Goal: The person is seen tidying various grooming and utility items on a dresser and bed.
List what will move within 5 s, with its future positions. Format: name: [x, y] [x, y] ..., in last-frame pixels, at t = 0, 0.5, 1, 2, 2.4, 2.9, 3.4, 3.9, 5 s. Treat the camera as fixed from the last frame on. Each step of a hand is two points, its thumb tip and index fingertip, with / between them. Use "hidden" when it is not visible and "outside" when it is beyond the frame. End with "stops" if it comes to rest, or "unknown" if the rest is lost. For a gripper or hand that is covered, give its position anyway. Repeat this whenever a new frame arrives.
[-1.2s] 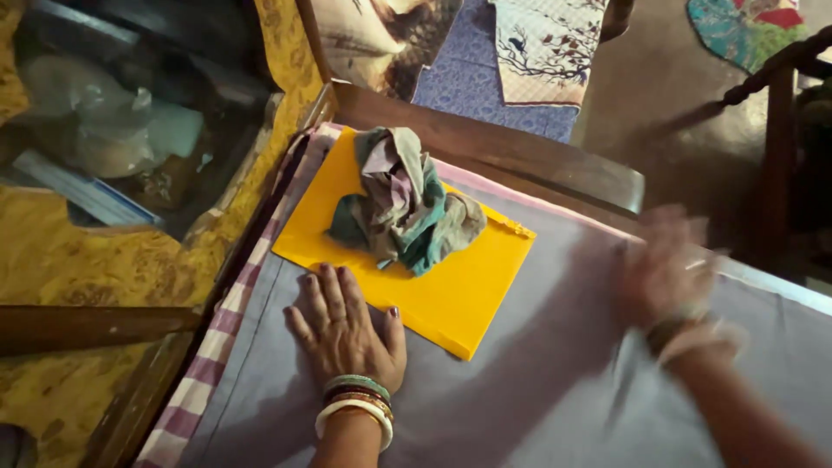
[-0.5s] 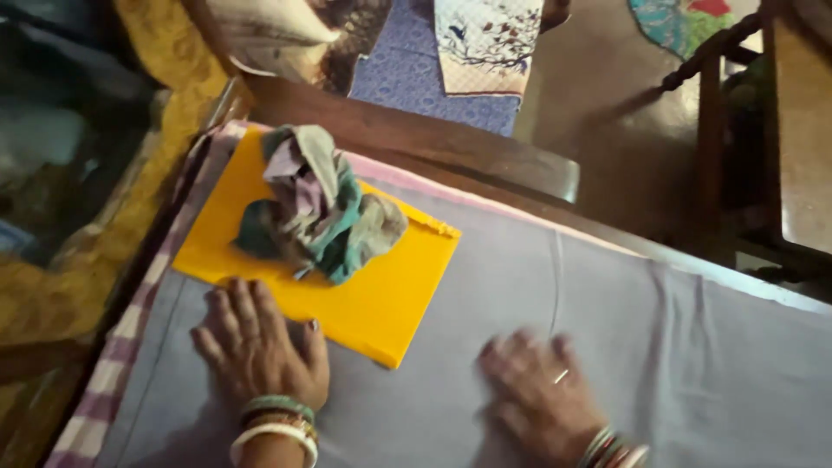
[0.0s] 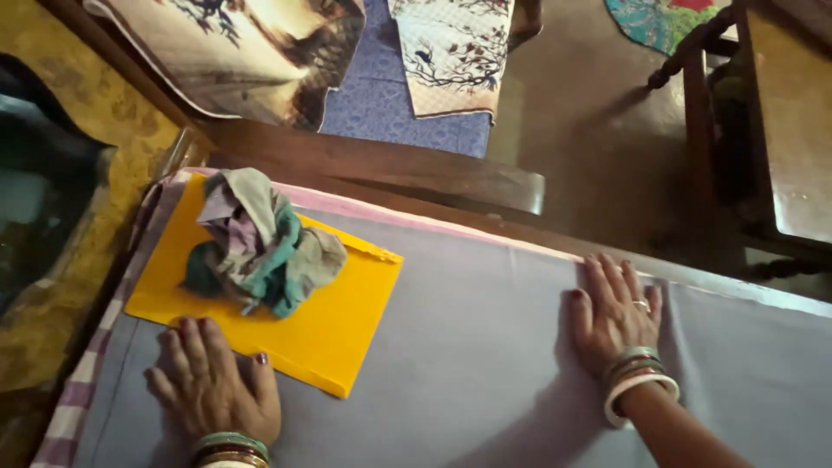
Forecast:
grey bedsheet: [507, 364] [545, 371] [590, 363] [610, 368] [629, 372] [579, 390] [634, 388] [683, 391] outside
left hand: [269, 358]/[209, 322] [530, 322]/[498, 274] [515, 301]/[491, 250] [500, 299]/[479, 253] [500, 292]/[477, 248] [476, 285]/[457, 238] [479, 267]/[462, 226] [656, 356]/[675, 317] [713, 344]/[675, 292]
right hand: [583, 298]/[597, 261] [583, 305]/[599, 263] [583, 374]/[575, 314] [736, 312]/[757, 309] [644, 418]/[623, 371] outside [761, 400]/[751, 367] [824, 393]/[822, 341] [799, 421]/[798, 371]

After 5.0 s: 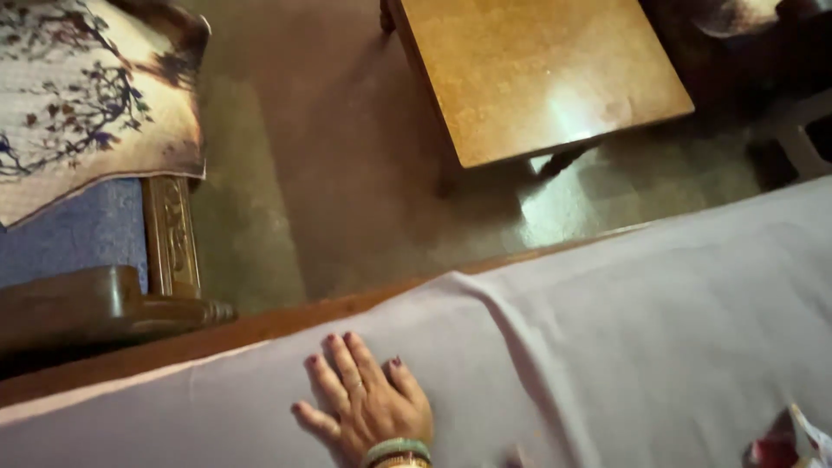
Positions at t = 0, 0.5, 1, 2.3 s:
grey bedsheet: [520, 371] [529, 359] [553, 349] [599, 361]
left hand: [394, 360]/[346, 334] [378, 359]/[331, 331] [363, 367]/[317, 341] [461, 346]/[427, 316]
right hand: [472, 382]/[460, 337] [526, 428]/[513, 393] [570, 297]/[568, 273] [708, 301]/[725, 264]

